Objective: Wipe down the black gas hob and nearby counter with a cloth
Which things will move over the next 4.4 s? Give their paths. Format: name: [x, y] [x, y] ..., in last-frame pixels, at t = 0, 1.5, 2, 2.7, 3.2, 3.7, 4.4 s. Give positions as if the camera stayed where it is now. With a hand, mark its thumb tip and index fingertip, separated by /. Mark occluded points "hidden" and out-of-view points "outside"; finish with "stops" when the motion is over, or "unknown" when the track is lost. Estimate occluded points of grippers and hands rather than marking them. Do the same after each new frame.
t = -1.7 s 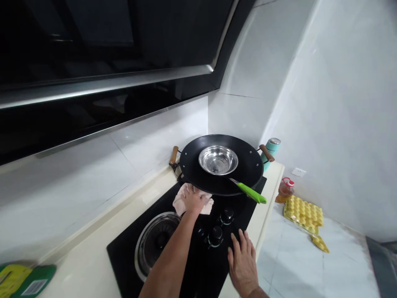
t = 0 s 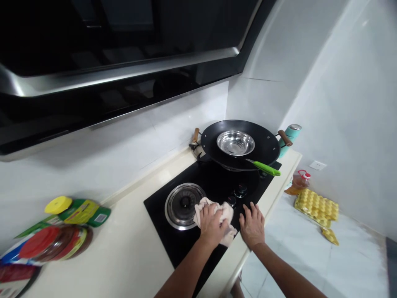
pale pink cloth: [214, 220] [166, 243] outside [128, 232] [162, 283] [176, 276] [212, 255]
left hand: [226, 221]/[225, 212] [175, 236]/[170, 225] outside/[177, 288] [140, 222]/[129, 218] [172, 276]/[166, 261] [177, 267]/[175, 250] [233, 277]/[221, 246]

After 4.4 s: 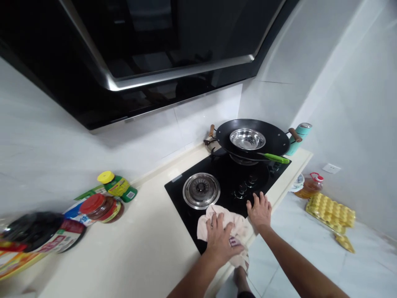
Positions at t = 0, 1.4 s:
pale pink cloth: [223, 231] [197, 240]
left hand: [242, 249]/[232, 225] [147, 259]/[145, 251]
right hand: [249, 201]/[254, 194] [205, 240]/[203, 240]

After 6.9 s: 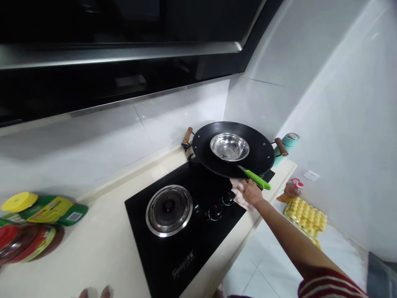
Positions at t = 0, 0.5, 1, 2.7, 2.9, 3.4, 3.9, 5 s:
pale pink cloth: [242, 193] [219, 241] [197, 212] [254, 205] [233, 230] outside [198, 263] outside
right hand: [239, 187]/[239, 184] [217, 234]/[216, 222] [193, 211]/[189, 199] [250, 199]/[254, 191] [230, 224]/[234, 214] outside [203, 229]/[203, 224] [158, 279]/[152, 265]

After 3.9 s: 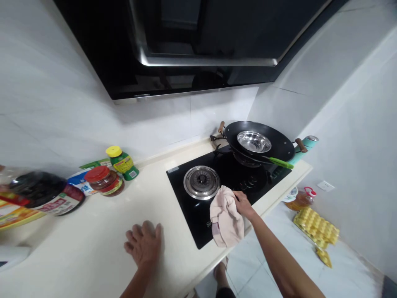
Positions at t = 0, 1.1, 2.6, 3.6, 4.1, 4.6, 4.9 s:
pale pink cloth: [226, 217] [193, 247] [213, 211] [223, 204] [224, 201] [225, 184] [214, 167]
right hand: [231, 193]/[229, 192] [196, 221]/[192, 211] [225, 207]/[216, 201] [218, 204]/[217, 194] [217, 204]/[219, 194] [219, 181]/[218, 176] [207, 166]/[206, 161]

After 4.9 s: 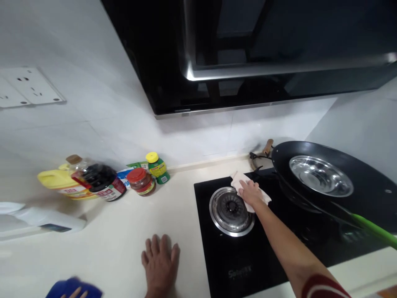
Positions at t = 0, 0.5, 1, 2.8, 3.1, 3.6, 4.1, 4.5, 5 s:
pale pink cloth: [249, 190] [207, 193] [223, 251] [243, 256] [246, 241] [255, 209] [267, 212] [276, 214] [247, 190]
right hand: [241, 188]/[240, 181] [194, 194]/[197, 196] [208, 247]/[213, 253] [335, 257]/[336, 251] [342, 257]/[342, 252] [340, 256]/[342, 251] stops

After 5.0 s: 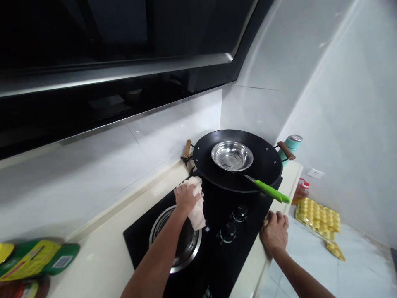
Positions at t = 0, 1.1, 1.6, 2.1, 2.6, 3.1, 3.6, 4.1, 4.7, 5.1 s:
pale pink cloth: [194, 201] [217, 221] [217, 265] [230, 271] [225, 270] [259, 227] [249, 213] [240, 200] [231, 205] [229, 205]
left hand: [199, 194]/[193, 188] [224, 216]/[229, 208] [225, 267]/[226, 248] [223, 283]/[218, 256] [165, 292]/[156, 268] outside/[158, 276] outside/[158, 276] stops
right hand: [267, 219]/[269, 211] [268, 218]/[269, 211] [268, 218]/[269, 210] [268, 218]/[268, 210] [224, 257]/[221, 241] [258, 227]/[250, 221] unknown

